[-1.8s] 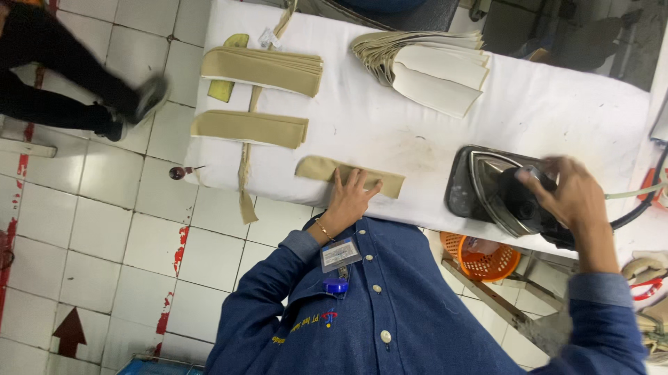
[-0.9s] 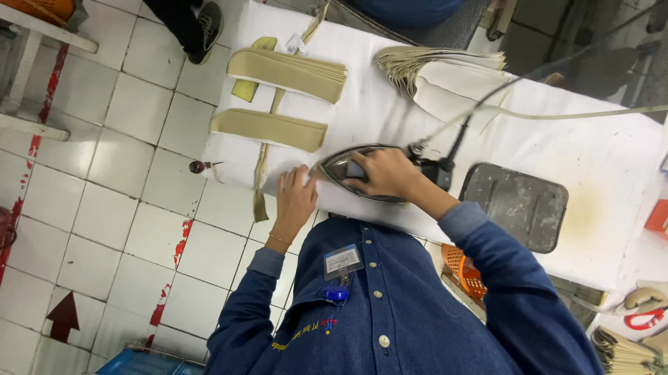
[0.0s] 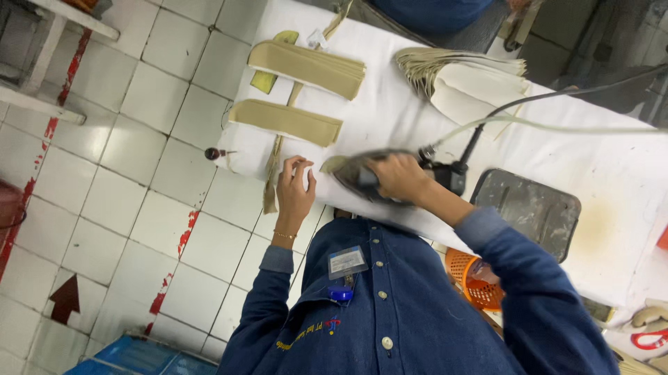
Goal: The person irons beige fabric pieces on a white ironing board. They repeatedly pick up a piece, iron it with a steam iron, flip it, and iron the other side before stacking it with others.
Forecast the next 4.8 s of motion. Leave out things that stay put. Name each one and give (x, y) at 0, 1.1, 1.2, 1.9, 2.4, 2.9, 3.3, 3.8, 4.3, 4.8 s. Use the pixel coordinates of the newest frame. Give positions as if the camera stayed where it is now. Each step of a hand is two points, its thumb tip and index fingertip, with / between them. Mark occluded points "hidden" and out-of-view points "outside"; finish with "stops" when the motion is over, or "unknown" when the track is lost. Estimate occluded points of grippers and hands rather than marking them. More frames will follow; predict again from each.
black and silver steam iron: (395, 177) (549, 232) stops
beige fabric piece: (350, 172) (371, 177) (367, 175) (282, 120) (282, 119) (287, 118) (303, 73) stops
small stack of folded beige fabric pieces: (285, 122) (285, 122) (285, 122) (285, 122) (283, 120) (287, 119) (302, 71) (301, 69) hidden hidden
beige fabric piece: hidden hidden hidden hidden hidden hidden hidden (475, 98) (455, 135) (375, 196)
left hand: (311, 171)/(312, 165) (337, 174)/(334, 178) (331, 175)/(331, 176) (238, 110)/(235, 106) (238, 112)/(235, 103) (246, 115)/(243, 103) (258, 66)/(252, 53) (266, 98)/(243, 75) (382, 163)/(376, 147) (365, 185)/(363, 178)
right hand: (381, 188)/(371, 166) (414, 192)/(413, 190) (413, 191)/(413, 189) (329, 133)/(333, 126) (330, 125)/(333, 119) (332, 135)/(339, 122) (353, 90)/(364, 81) (446, 99)/(449, 86) (471, 151)/(464, 136) (395, 192)/(392, 185)

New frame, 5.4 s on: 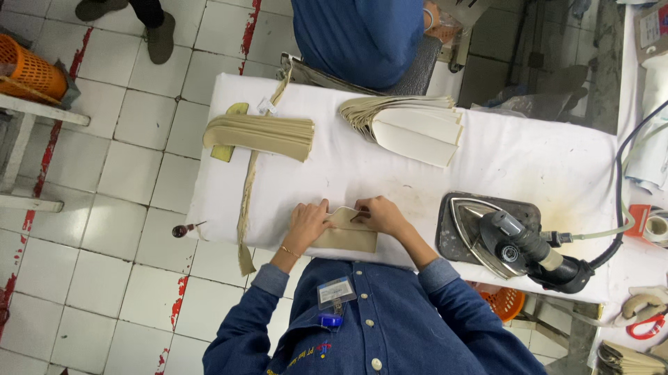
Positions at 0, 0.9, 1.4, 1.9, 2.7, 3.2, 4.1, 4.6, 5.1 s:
black and silver steam iron: (517, 245) (509, 237) (426, 231) (355, 211) (470, 244) (511, 247) stops
beige fabric piece: (342, 231) (336, 216) (336, 216) (336, 216) (342, 220) (355, 206) (364, 201) (339, 219) (338, 218)
left hand: (333, 223)/(324, 213) (348, 237)/(351, 207) (354, 231)/(359, 194) (285, 215)/(277, 198) (313, 214)/(302, 206) (322, 185)/(317, 176) (311, 198)/(309, 195) (299, 202)/(288, 188) (317, 223)/(325, 207)
right hand: (359, 220)/(359, 212) (489, 233)/(506, 207) (398, 245)/(397, 219) (336, 221)/(325, 198) (458, 236)/(458, 215) (422, 227)/(439, 193) (423, 208)/(431, 203) (380, 221)/(378, 212) (375, 246)/(365, 224)

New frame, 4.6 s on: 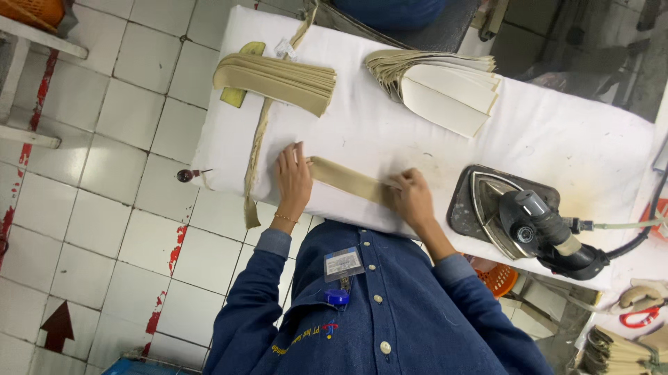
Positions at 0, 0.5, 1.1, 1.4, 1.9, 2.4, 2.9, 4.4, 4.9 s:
black and silver steam iron: (532, 224) (532, 224) (524, 221) (505, 217) (370, 174) (334, 165) (351, 170) (529, 226) (529, 226)
beige fabric piece: (352, 181) (351, 180) (348, 181) (348, 181) (348, 181) hidden hidden (284, 159) (255, 144)
left hand: (312, 160)/(301, 143) (329, 183)/(340, 167) (362, 206)/(376, 190) (362, 206)/(378, 189) (307, 189)/(310, 178) (263, 182)/(267, 176) (273, 175)/(279, 171) (235, 146)/(234, 143) (218, 143)/(199, 124)
right hand: (394, 189)/(392, 179) (386, 213)/(378, 190) (527, 194)/(546, 178) (489, 218)/(501, 203) (338, 179)/(345, 154) (316, 174)/(309, 158) (338, 175)/(331, 162) (326, 163)/(325, 157) (366, 127)/(365, 117)

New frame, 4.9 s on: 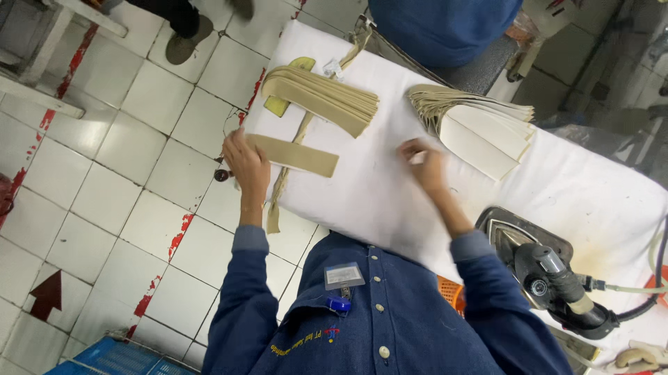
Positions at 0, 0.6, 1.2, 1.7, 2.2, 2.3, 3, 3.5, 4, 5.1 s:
black and silver steam iron: (547, 277) (547, 277) (547, 277) (547, 277) (500, 261) (478, 249) (406, 208) (497, 262) (554, 281) (554, 281)
beige fabric piece: (480, 146) (475, 163) (376, 215) (377, 209) (385, 207) (385, 207) (385, 207) (387, 205) (401, 209) (387, 214)
left hand: (256, 149)/(242, 129) (370, 195)/(380, 178) (363, 201)/(366, 180) (384, 223)/(396, 198) (389, 215)/(405, 194) (393, 214)/(410, 192) (323, 186)/(321, 173) (353, 189)/(346, 179) (370, 178)/(362, 174) (348, 185)/(344, 184)
right hand: (399, 155)/(400, 146) (483, 168)/(484, 160) (400, 211)/(400, 206) (502, 224)/(511, 206) (479, 267)/(493, 243) (448, 250)/(457, 229) (391, 206)/(379, 181) (480, 243)/(482, 218) (487, 247)/(517, 224) (428, 228)/(432, 224)

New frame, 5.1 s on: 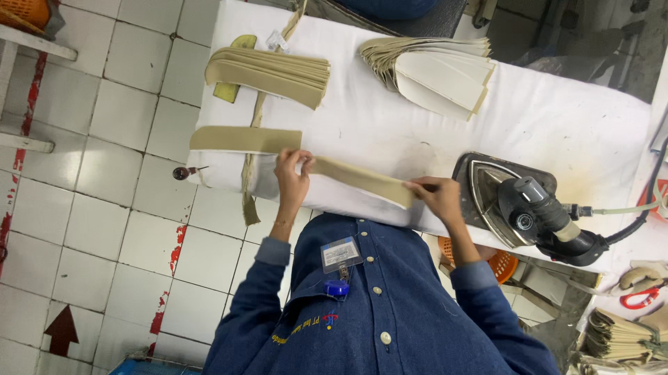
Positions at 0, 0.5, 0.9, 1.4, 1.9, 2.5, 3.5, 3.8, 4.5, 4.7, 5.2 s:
black and silver steam iron: (532, 210) (532, 210) (532, 210) (520, 208) (389, 171) (349, 160) (499, 205) (531, 203) (530, 209) stops
beige fabric piece: (359, 179) (350, 175) (347, 172) (352, 173) (352, 173) hidden (356, 172) (357, 173) (258, 139) (250, 140) (247, 139)
left hand: (315, 157)/(310, 157) (318, 176)/(332, 160) (368, 194)/(375, 182) (370, 198)/(381, 185) (311, 182)/(312, 168) (260, 179)/(261, 172) (306, 160)/(309, 151) (320, 159)/(317, 148) (210, 133)/(198, 121) (207, 136)/(190, 121) (285, 148)/(278, 128)
right hand: (403, 185)/(407, 180) (391, 192)/(380, 177) (395, 195)/(388, 181) (502, 198)/(524, 181) (356, 177)/(364, 151) (336, 177)/(321, 159) (492, 193)/(505, 188) (516, 189)/(543, 179) (296, 136)/(298, 134) (289, 142)/(298, 140) (425, 88)/(430, 83)

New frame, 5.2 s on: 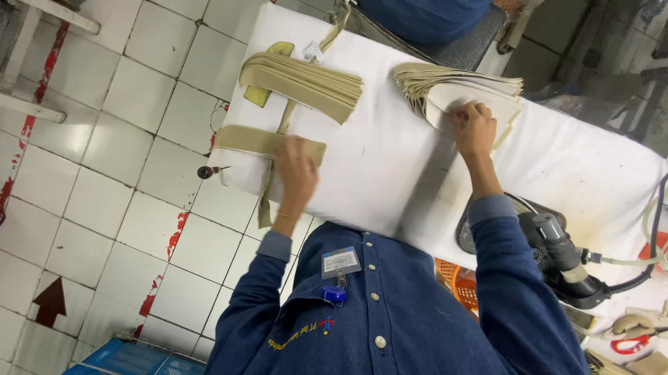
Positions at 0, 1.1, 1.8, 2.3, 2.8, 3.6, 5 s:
black and silver steam iron: (549, 253) (549, 253) (545, 245) (453, 220) (401, 197) (456, 237) (547, 253)
beige fabric piece: (470, 112) (385, 205) (406, 209) (412, 218) (412, 218) (393, 220) (426, 225)
left hand: (308, 159)/(305, 139) (384, 196)/(398, 185) (381, 213)/(400, 190) (362, 205)/(366, 173) (344, 181)/(323, 150) (340, 186)/(331, 172) (348, 181)/(353, 175)
right hand: (452, 116)/(459, 111) (397, 185)/(396, 178) (530, 236)/(553, 226) (423, 225)/(432, 201) (378, 201)/(370, 173) (435, 220)/(435, 197) (451, 211)/(468, 197)

